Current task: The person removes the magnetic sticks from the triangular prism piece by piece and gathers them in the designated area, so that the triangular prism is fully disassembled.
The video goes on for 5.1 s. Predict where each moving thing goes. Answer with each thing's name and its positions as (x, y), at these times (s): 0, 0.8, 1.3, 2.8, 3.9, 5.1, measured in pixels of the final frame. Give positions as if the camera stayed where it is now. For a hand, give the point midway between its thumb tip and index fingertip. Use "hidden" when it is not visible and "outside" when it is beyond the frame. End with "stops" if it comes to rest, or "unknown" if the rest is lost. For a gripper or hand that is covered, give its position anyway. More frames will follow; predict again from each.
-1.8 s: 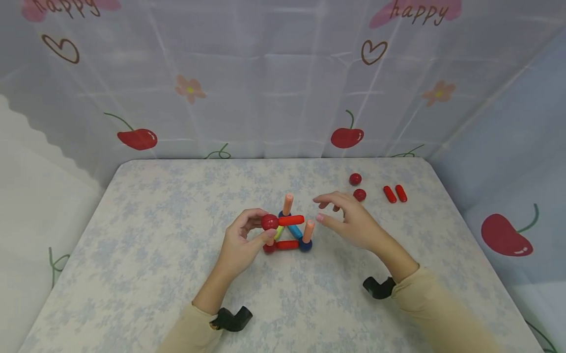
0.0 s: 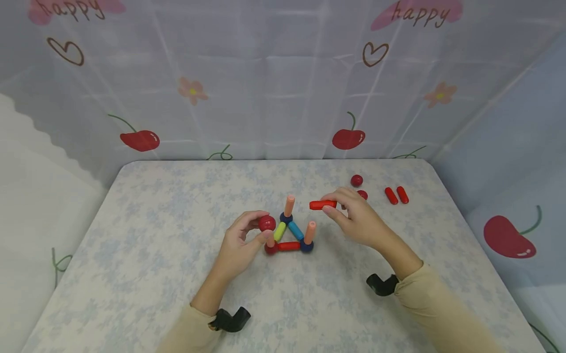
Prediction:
short red magnetic stick: (323, 205) (399, 207) (399, 212) (398, 214) hidden (397, 215)
red magnetic ball: (267, 224) (267, 224) (267, 223) (280, 223) (291, 217) (293, 217)
long peach magnetic stick: (270, 240) (270, 240) (270, 240) (276, 235) (283, 231) (283, 234)
left hand: (272, 224) (273, 223) (273, 222) (281, 237) (284, 236) (287, 238)
right hand: (324, 208) (400, 207) (402, 214) (401, 218) (359, 204) (293, 215)

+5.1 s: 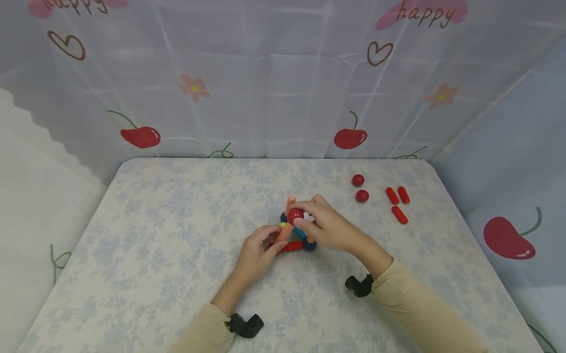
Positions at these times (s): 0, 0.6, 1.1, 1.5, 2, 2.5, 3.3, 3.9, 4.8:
red magnetic ball: (295, 216) (335, 197) (364, 206) (369, 213) stops
right hand: (295, 214) (332, 197) (361, 206) (366, 213) (366, 214) (367, 214) (360, 207) (329, 220) (316, 229)

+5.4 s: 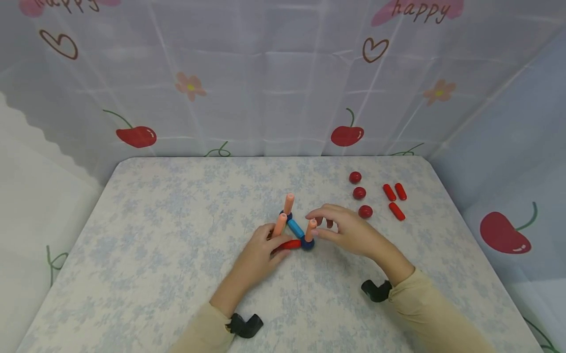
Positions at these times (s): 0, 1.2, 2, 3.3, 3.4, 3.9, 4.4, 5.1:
long peach magnetic stick: (310, 230) (325, 236) (331, 242) (325, 248) (325, 248) (338, 236) (394, 208) (420, 208)
right hand: (312, 228) (331, 237) (334, 243) (314, 255) (314, 255) (329, 238) (389, 206) (420, 204)

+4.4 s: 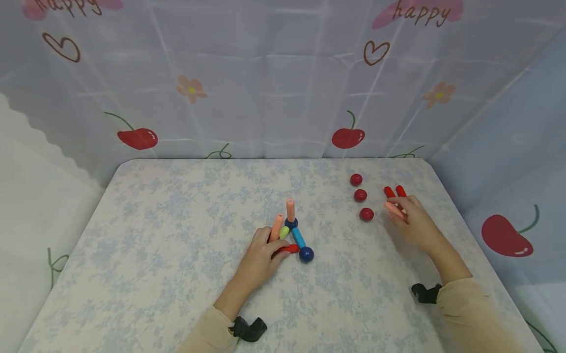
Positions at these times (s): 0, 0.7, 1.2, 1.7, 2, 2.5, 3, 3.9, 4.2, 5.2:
long peach magnetic stick: (395, 211) (421, 210) (418, 212) (419, 213) (418, 212) (419, 215) stops
long peach magnetic stick: (277, 227) (277, 229) (277, 228) (276, 230) (277, 231) (276, 230) (277, 230) (277, 231) (280, 234) (291, 242)
left hand: (292, 249) (292, 249) (290, 251) (279, 256) (272, 253) (274, 250) stops
right hand: (390, 208) (421, 206) (418, 210) (418, 212) (417, 211) (410, 201) (366, 196) (287, 222) (286, 229) (289, 245)

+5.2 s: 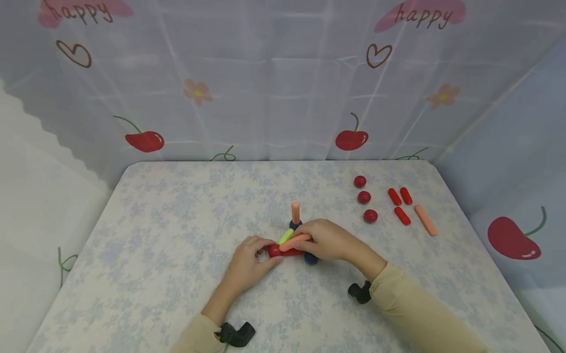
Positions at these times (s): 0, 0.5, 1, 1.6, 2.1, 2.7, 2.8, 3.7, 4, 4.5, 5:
long peach magnetic stick: (294, 242) (326, 225) (388, 222) (441, 235) (433, 241) (428, 240) (428, 241) (434, 246) stops
long peach magnetic stick: (295, 213) (295, 213) (295, 213) (295, 213) (295, 213) (295, 213) (295, 213) (295, 213) (292, 209) (308, 213) (311, 222)
left hand: (282, 251) (280, 251) (280, 250) (279, 250) (279, 250) (282, 243) (283, 240) (288, 236) stops
right hand: (293, 246) (327, 229) (387, 225) (441, 235) (437, 248) (426, 232) (421, 228) (317, 211) (294, 211) (311, 215) (312, 226)

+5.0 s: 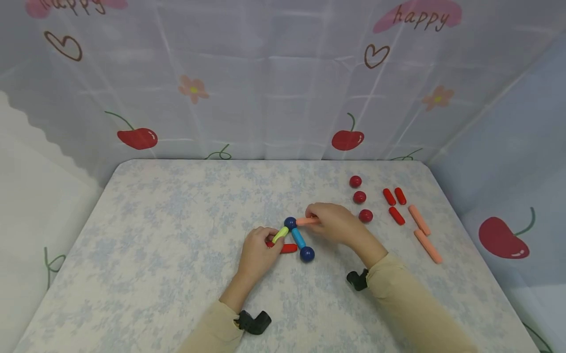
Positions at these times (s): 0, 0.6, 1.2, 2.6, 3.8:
long peach magnetic stick: (308, 222) (307, 222) (310, 212) (410, 240) (413, 250)
right hand: (309, 225) (300, 225) (303, 216) (408, 242) (410, 245)

